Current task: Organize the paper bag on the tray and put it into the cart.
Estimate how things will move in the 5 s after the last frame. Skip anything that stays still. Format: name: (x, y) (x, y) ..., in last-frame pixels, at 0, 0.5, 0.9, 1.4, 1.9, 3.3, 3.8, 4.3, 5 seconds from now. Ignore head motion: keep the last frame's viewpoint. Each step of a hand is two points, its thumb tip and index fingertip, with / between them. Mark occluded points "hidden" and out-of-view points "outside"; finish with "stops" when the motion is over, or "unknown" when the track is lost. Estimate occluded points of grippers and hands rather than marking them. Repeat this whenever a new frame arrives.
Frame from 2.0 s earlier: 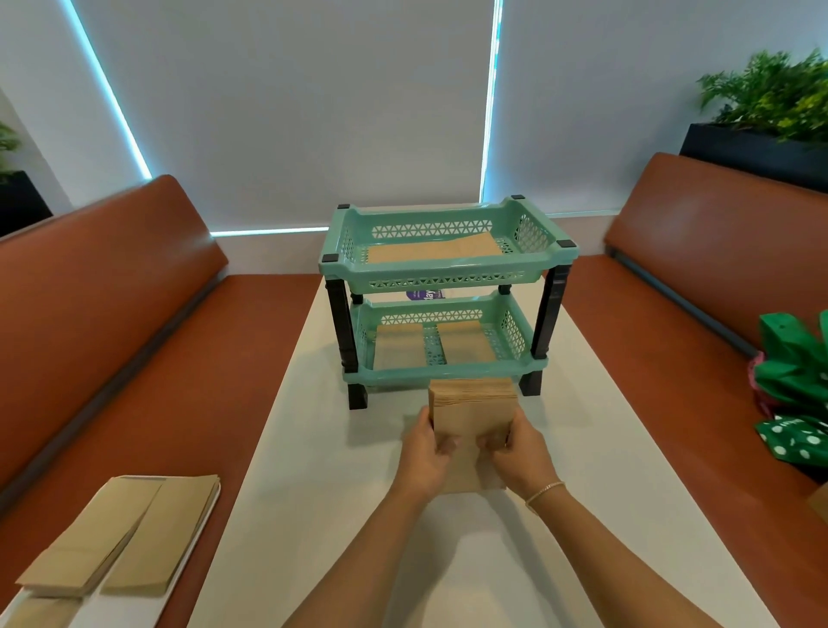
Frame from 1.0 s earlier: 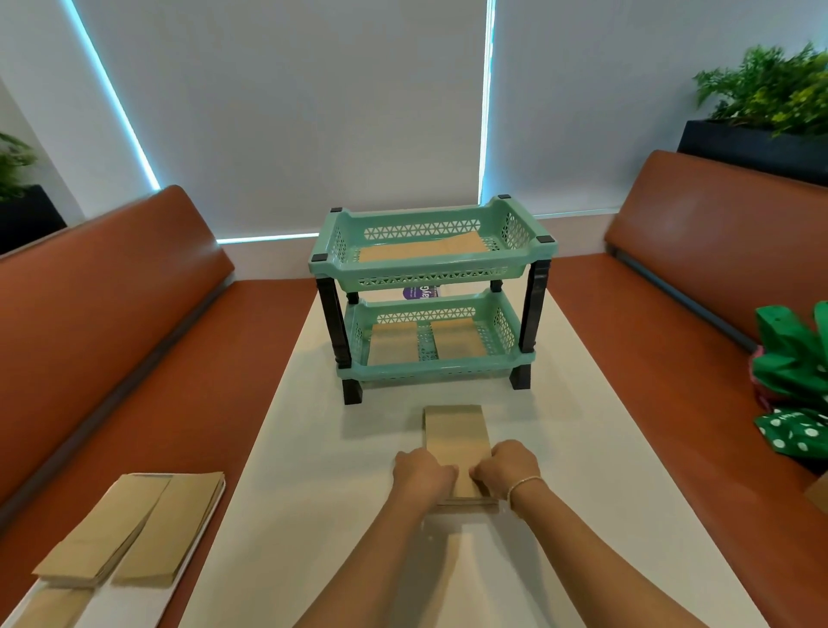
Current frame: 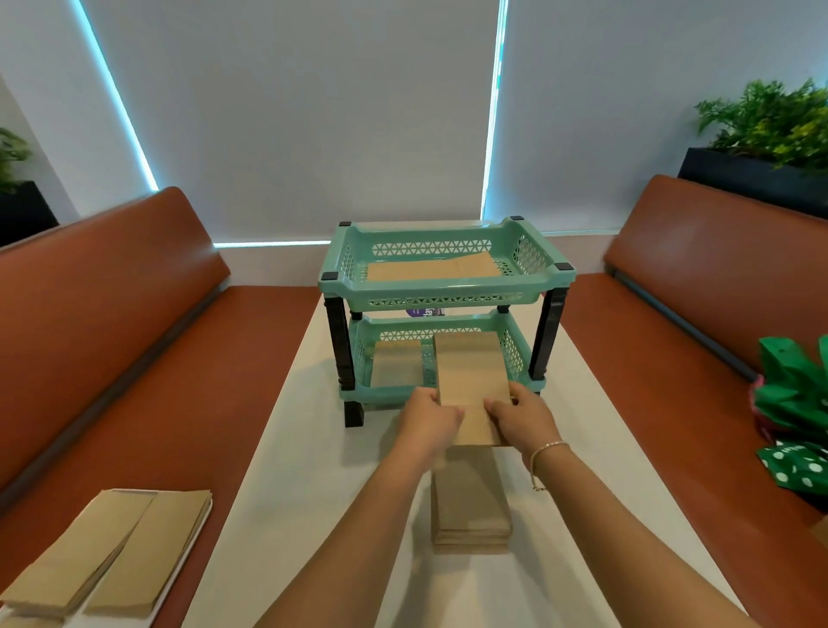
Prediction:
brown paper bag stack: (472, 386) (464, 344) (464, 355) (462, 354) (464, 359) (464, 359) (464, 359) (464, 359) hidden
brown paper bag stack: (470, 499) (470, 499) (470, 499) (470, 499) (471, 496) (472, 462) (478, 460) (477, 444) (470, 361)
left hand: (458, 406)/(454, 403) (443, 345)/(447, 351) (454, 361)/(442, 365) (450, 359)/(440, 356) (448, 451)/(421, 442) (473, 456)/(448, 451) (474, 481)/(452, 446) (463, 467)/(440, 439) (462, 345)/(450, 352)
right hand: (485, 400)/(484, 390) (484, 340)/(475, 339) (487, 359)/(485, 360) (484, 356)/(486, 348) (486, 448)/(503, 425) (465, 481)/(476, 451) (472, 482)/(481, 459) (474, 479)/(482, 449) (483, 349)/(481, 352)

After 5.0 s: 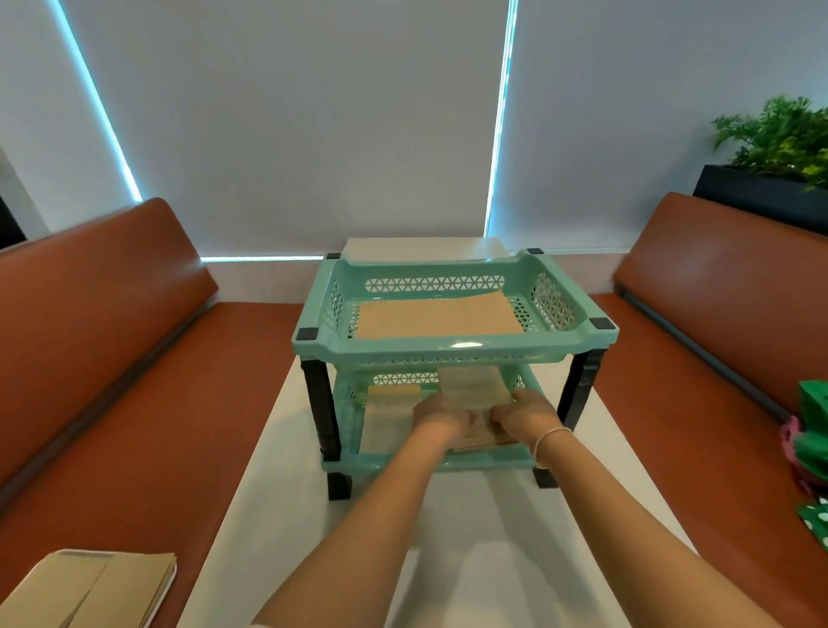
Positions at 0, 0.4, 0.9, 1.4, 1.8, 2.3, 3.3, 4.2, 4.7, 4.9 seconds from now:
left hand: (471, 405)/(455, 411) (475, 413)/(446, 401) (474, 415)/(458, 420) (478, 398)/(466, 401) (475, 391)/(462, 375) (465, 422)/(452, 394) (466, 418)/(455, 402) (463, 425)/(455, 433) (460, 418)/(449, 424) (460, 417)/(450, 421)
right hand: (496, 411)/(494, 415) (495, 414)/(499, 421) (495, 418)/(498, 423) (496, 416)/(497, 411) (480, 407)/(493, 376) (495, 418)/(492, 403) (503, 414)/(496, 405) (501, 424)/(504, 427) (498, 423)/(500, 433) (500, 421)/(503, 425)

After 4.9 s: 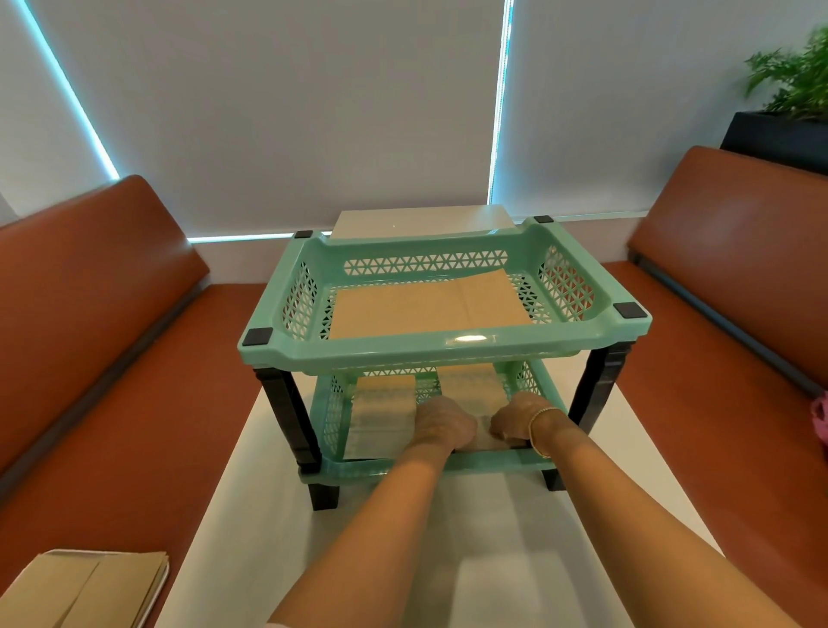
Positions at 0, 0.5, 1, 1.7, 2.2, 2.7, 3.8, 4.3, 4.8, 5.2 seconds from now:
brown paper bag stack: hidden hidden hidden hidden outside outside outside outside outside (448, 594)
left hand: (457, 416)/(446, 419) (450, 415)/(443, 419) (455, 418)/(443, 420) (434, 438)/(422, 431) outside/(110, 612) outside outside outside outside (445, 615)/(408, 584)
right hand: (502, 419)/(505, 422) (500, 425)/(508, 428) (500, 422)/(506, 426) (483, 426)/(496, 423) outside outside outside outside outside outside

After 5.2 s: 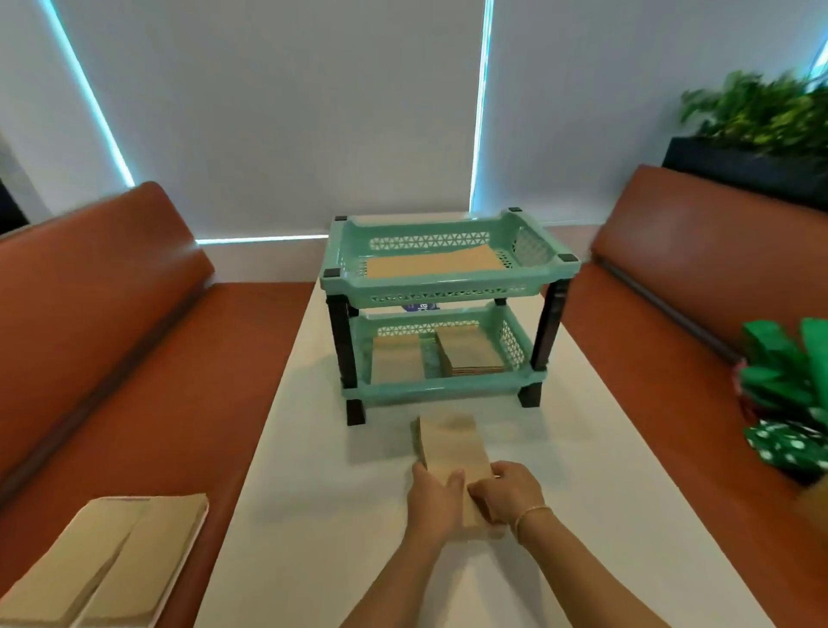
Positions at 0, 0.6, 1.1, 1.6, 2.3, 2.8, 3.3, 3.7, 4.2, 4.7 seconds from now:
brown paper bag stack: (457, 466) (454, 454) (434, 465) (345, 506) (358, 467) (438, 390) (407, 344) (401, 352) (400, 352) (402, 346)
brown paper bag stack: (457, 473) (453, 467) (471, 507) stops
left hand: (457, 468)/(428, 460) (456, 464)/(426, 469) (421, 442)/(355, 392) (333, 515)/(313, 480) (321, 476)/(302, 463) (435, 420)/(423, 402) (384, 347)/(376, 352) (391, 361)/(378, 362) (393, 369)/(380, 365) (405, 353)/(386, 339)
right hand: (472, 487)/(471, 488) (465, 465)/(476, 458) (455, 462)/(450, 447) (397, 512)/(384, 461) (411, 464)/(401, 460) (461, 414)/(456, 412) (427, 341)/(433, 348) (421, 354)/(424, 351) (421, 357)/(424, 360) (419, 354)/(428, 338)

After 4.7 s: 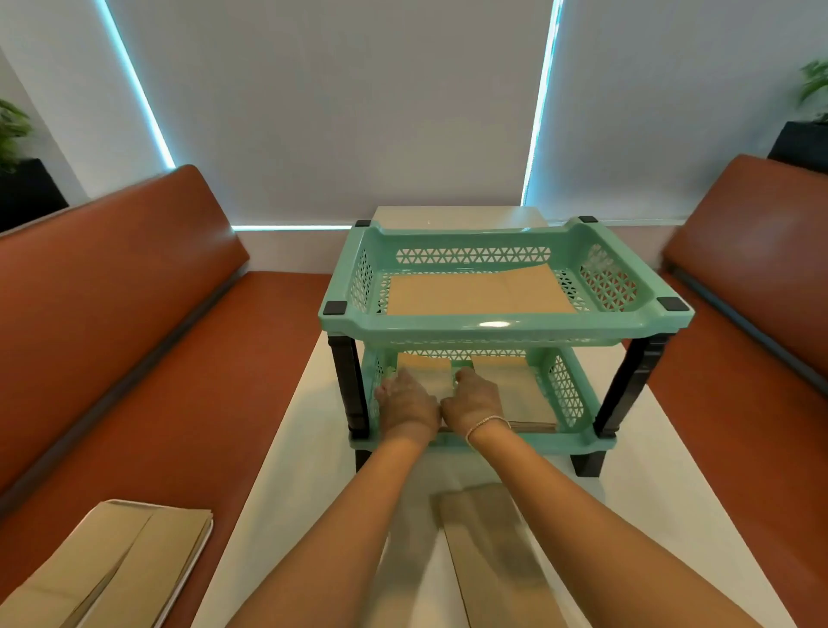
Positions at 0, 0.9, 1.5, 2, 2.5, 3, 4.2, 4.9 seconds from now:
brown paper bag stack: (426, 386) (422, 406) (422, 406) (422, 406) (422, 406) (422, 406) hidden hidden
brown paper bag stack: (497, 557) (500, 602) (490, 595) (478, 565) (470, 543) (502, 515) (424, 389) (426, 390)
left hand: (429, 394)/(408, 372) (444, 519)/(433, 475) (456, 570)/(438, 517) (455, 552)/(432, 518) (443, 556)/(438, 521) (491, 536)/(479, 492) (410, 387)/(394, 384) (406, 397)/(399, 402)
right hand: (447, 398)/(460, 375) (467, 627)/(523, 580) (513, 609)/(501, 527) (528, 584)/(541, 499) (536, 566)/(516, 518) (519, 558)/(512, 511) (445, 397)/(451, 401) (430, 411)/(440, 417)

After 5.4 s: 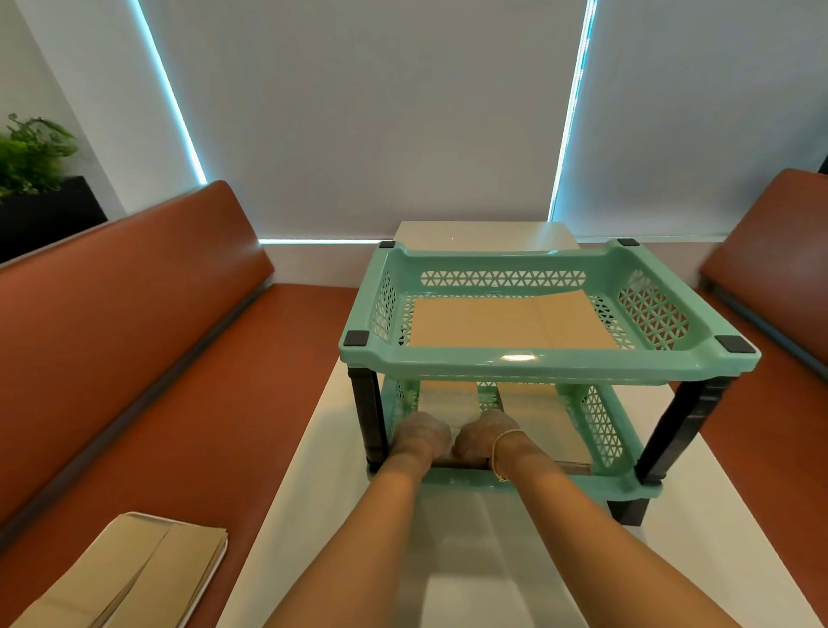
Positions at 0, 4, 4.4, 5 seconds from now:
brown paper bag stack: (449, 417) (453, 418) (452, 419) (443, 443)
left hand: (430, 426)/(426, 430) (429, 426)/(423, 433) (428, 433)/(421, 430) (420, 476)/(430, 449)
right hand: (449, 445)/(469, 453) (473, 444)/(478, 445) (470, 435)/(473, 437) (464, 469)/(486, 440)

